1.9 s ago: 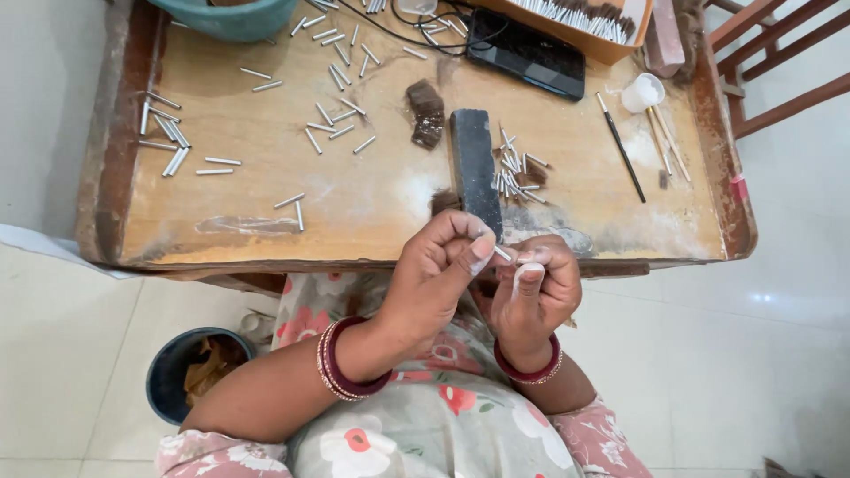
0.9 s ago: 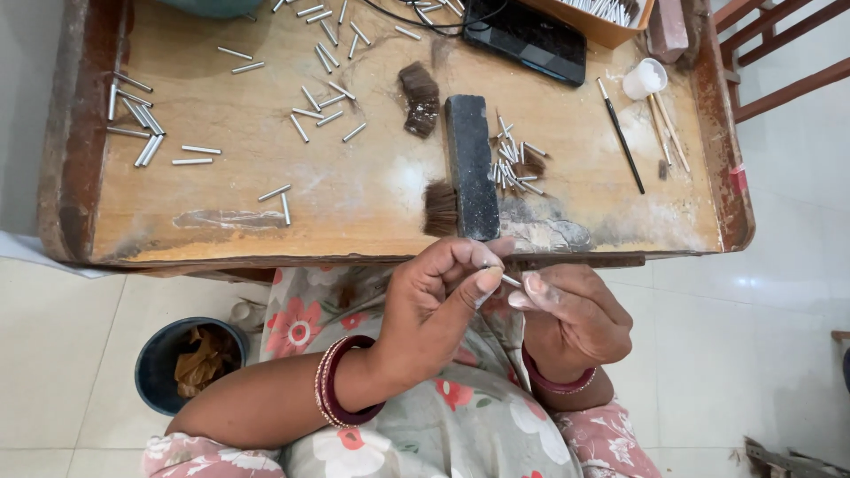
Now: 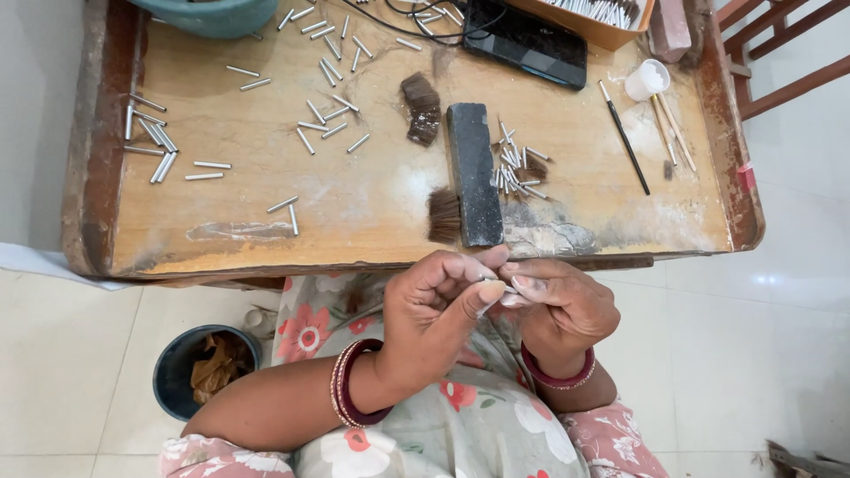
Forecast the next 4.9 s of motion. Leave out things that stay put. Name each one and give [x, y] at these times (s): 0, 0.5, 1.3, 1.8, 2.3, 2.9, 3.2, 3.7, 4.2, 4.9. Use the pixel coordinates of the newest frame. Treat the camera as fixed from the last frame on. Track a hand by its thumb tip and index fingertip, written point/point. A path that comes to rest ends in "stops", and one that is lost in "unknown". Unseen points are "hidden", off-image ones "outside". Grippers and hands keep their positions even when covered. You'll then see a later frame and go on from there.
silver metal ferrule: [505, 285] [495, 280] [555, 194] [535, 139] stops
loose brown hair tuft: [534, 169] [534, 169] [534, 169] [534, 169] [540, 157] [556, 148] [566, 142] [564, 137] [560, 169] hidden
short bundle of brown bristles: [444, 215] [444, 215] [444, 215] [444, 215] [444, 215] [444, 215] [444, 215] [444, 215] [445, 206] [446, 194]
silver ferrule with bristle tip: hidden hidden hidden [537, 147] [537, 147] [560, 150] [569, 153] stops
left hand: [488, 289]/[489, 283] [479, 286]/[483, 274] [407, 217]/[404, 190] [381, 176]/[372, 149] [390, 186]/[382, 165] [389, 182]/[384, 170] [394, 182]/[391, 177] [393, 178]/[388, 173] [570, 154]/[540, 164] [447, 220]/[449, 166]
right hand: [511, 282]/[523, 281] [499, 296]/[533, 251] [568, 201]/[575, 188] [571, 146]/[563, 129] [561, 153]/[553, 134] [585, 138]/[590, 136] [589, 149]/[591, 145] [587, 146]/[593, 144] [581, 168]/[589, 166] [572, 154]/[593, 137]

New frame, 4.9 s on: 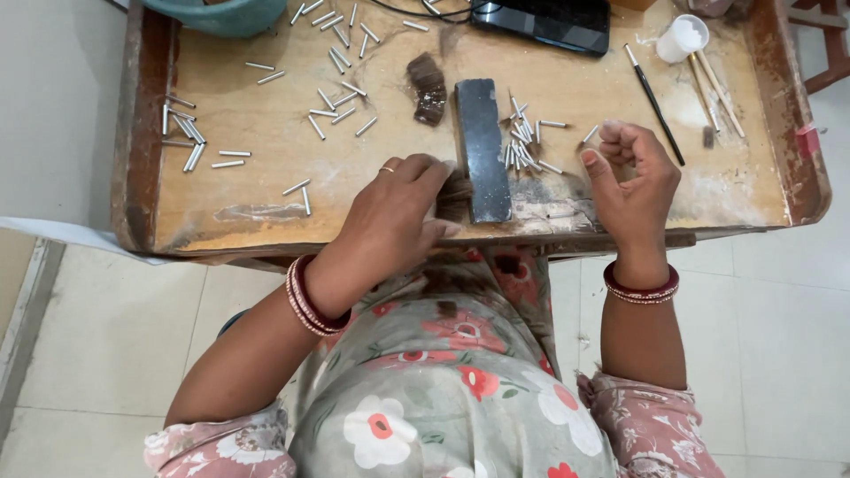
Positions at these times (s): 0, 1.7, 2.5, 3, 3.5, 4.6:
long bundle of brown bristles: [428, 89] [428, 89] [440, 157] [443, 207] [436, 214] [428, 209]
left hand: [448, 222]/[447, 169] [70, 411]/[37, 417] [319, 247]/[290, 218] [409, 197]/[425, 151] [378, 241]/[402, 172] [432, 234]/[425, 208]
right hand: [583, 148]/[606, 129] [589, 108]/[576, 106] [443, 184]/[439, 148] [460, 238]/[467, 168] [468, 242]/[482, 192] [446, 231]/[438, 208]

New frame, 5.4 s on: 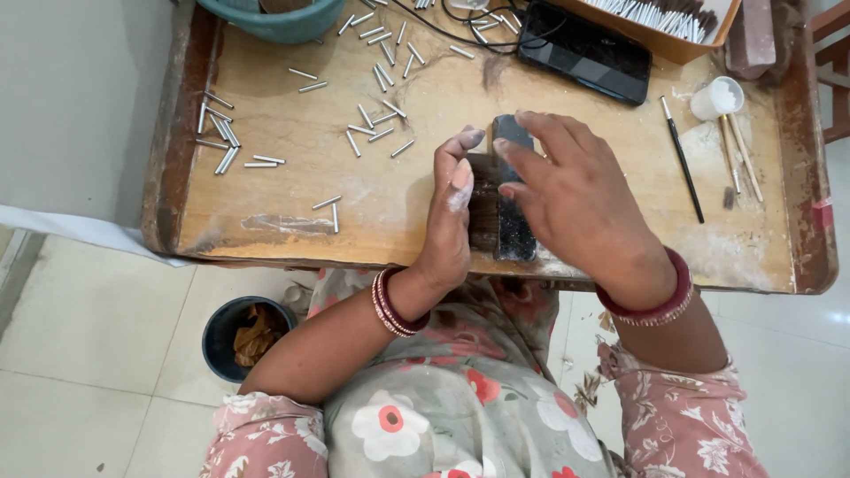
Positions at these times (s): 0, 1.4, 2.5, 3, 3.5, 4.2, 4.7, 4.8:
bunch of silver ferrules: [223, 135] [223, 135] [223, 135] [223, 135] [223, 135] [244, 139] [286, 73] [290, 76]
left hand: [459, 175]/[474, 133] [436, 255]/[470, 184] [431, 191]/[477, 146] [437, 190]/[425, 143] [456, 333]/[456, 255] [350, 185]/[259, 108] [372, 145]/[314, 66] [381, 142]/[320, 69]
right hand: [508, 193]/[503, 151] [521, 269]/[525, 248] [483, 238]/[488, 186] [555, 216]/[563, 185] [535, 216]/[559, 191] [477, 64]/[484, 53] outside outside

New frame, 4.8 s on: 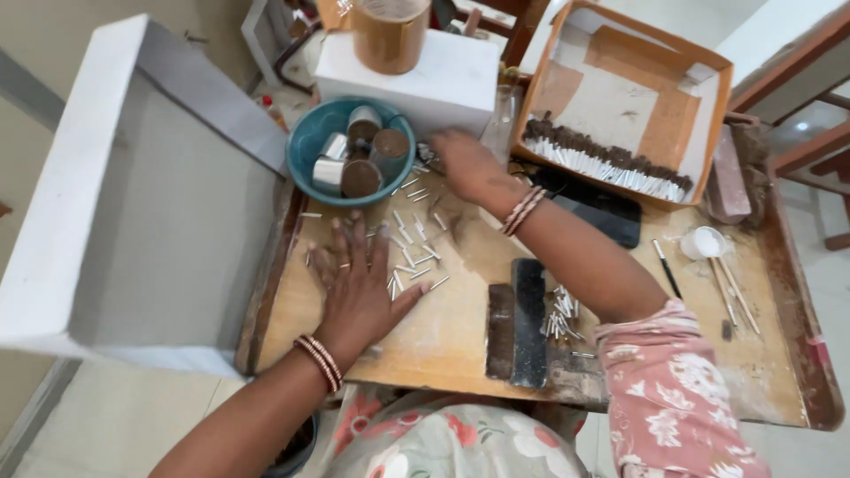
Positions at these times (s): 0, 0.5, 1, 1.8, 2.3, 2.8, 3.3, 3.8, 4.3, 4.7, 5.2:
long bundle of brown bristles: [499, 331] [499, 331] [499, 331] [504, 351] [512, 344] stops
bunch of silver ferrules: [356, 242] [365, 246] [363, 265] stops
silver metal ferrule: [440, 283] [440, 283] [440, 283] [440, 283] [440, 283] [440, 283] [440, 283] [440, 283] [440, 283] [440, 283] [535, 378]
left hand: [425, 291]/[378, 232] [418, 295]/[377, 233] [422, 271]/[411, 269] [484, 409]/[501, 341] [479, 381]/[461, 335] [504, 404]/[498, 388] [529, 432]/[519, 421] [548, 441]/[538, 428] [530, 446]/[522, 441] [474, 329]/[476, 315] [504, 384]/[530, 366]
right hand: [444, 163]/[434, 151] [435, 203]/[424, 173] [569, 301]/[573, 286] [527, 418]/[532, 388] [518, 391]/[521, 388] [520, 388]/[528, 384] [554, 439]/[571, 428] [590, 441]/[600, 432] [548, 422]/[557, 414] [604, 441]/[605, 431] [605, 453]/[604, 436]

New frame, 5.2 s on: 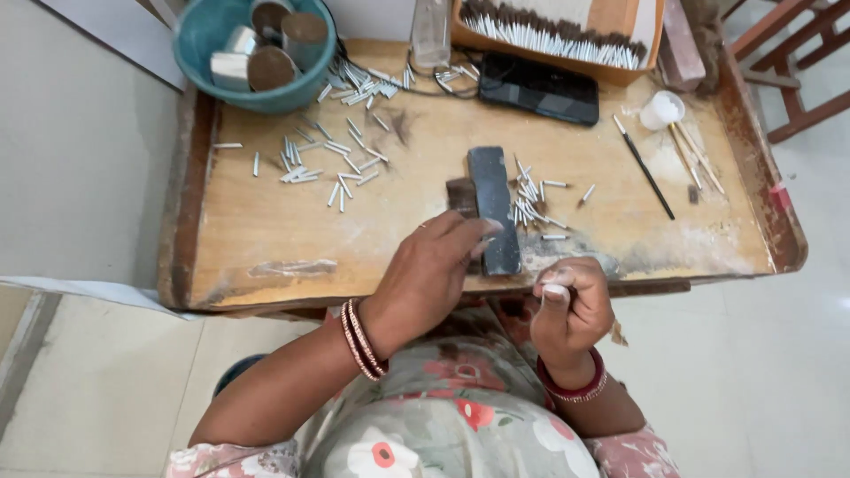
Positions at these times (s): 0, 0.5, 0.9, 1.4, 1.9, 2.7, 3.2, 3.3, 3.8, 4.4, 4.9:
silver metal ferrule: [486, 239] [528, 281] [522, 289] [520, 299] hidden hidden hidden hidden hidden hidden hidden
silver metal ferrule: [368, 178] [368, 178] [368, 178] [368, 178] [368, 178] [368, 178] [368, 178] [368, 178] [368, 178] [445, 227] [522, 275]
left hand: [456, 249]/[478, 225] [512, 274]/[516, 272] [509, 287]/[516, 284] [506, 300]/[509, 295] [449, 260]/[449, 217] [456, 272]/[450, 238] [468, 274]/[460, 249] [478, 276]/[466, 248] [508, 291]/[498, 295] [366, 169]/[368, 158] [508, 270]/[510, 269]
right hand: [554, 287]/[555, 279] [554, 296]/[554, 286] [536, 295]/[553, 295] [533, 302]/[547, 299] [550, 243]/[564, 230] [476, 258]/[485, 259] [516, 261]/[527, 254] [525, 279]/[538, 269] [510, 294]/[519, 281] [561, 281]/[565, 274] [550, 291]/[550, 281]

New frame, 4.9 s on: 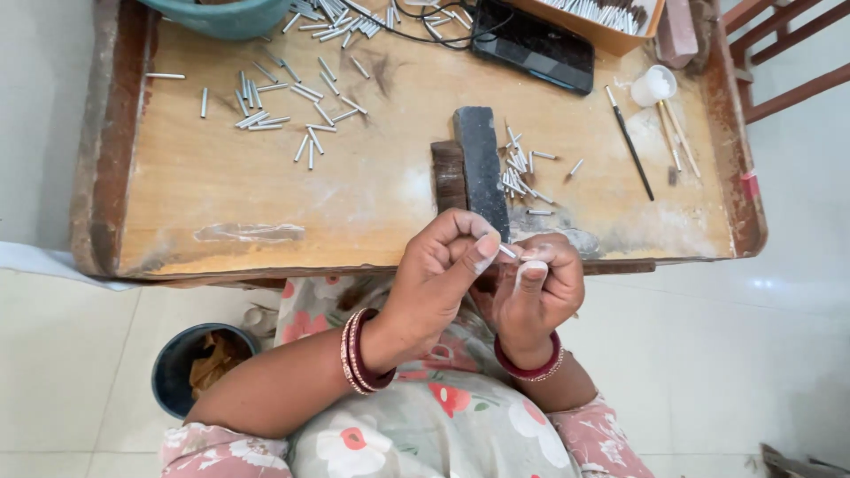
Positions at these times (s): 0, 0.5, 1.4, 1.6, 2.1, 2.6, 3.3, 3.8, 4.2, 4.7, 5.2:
long bundle of brown bristles: [449, 179] [449, 179] [449, 179] [449, 179] [452, 203] [448, 186] stops
silver metal ferrule: [506, 251] [515, 268] [513, 282] [514, 287] hidden hidden hidden hidden hidden hidden hidden
silver metal ferrule: [321, 127] [321, 127] [321, 127] [321, 127] [321, 127] [321, 127] [321, 127] [321, 127] [321, 127] [408, 188] [510, 259]
left hand: [492, 245]/[493, 244] [492, 256]/[500, 256] [501, 282]/[504, 281] [497, 285]/[507, 280] [460, 247]/[458, 150] [451, 235]/[428, 154] [444, 249]/[437, 230] [488, 263]/[474, 268] [489, 270]/[480, 275] [316, 120]/[322, 110] [494, 251]/[496, 244]
right hand: [534, 270]/[530, 258] [528, 281]/[544, 271] [513, 281]/[527, 280] [517, 282]/[533, 279] [518, 212]/[536, 191] [480, 240]/[495, 224] [459, 234]/[465, 226] [505, 267]/[516, 260] [489, 270]/[498, 258] [542, 262]/[546, 248] [536, 275]/[534, 262]

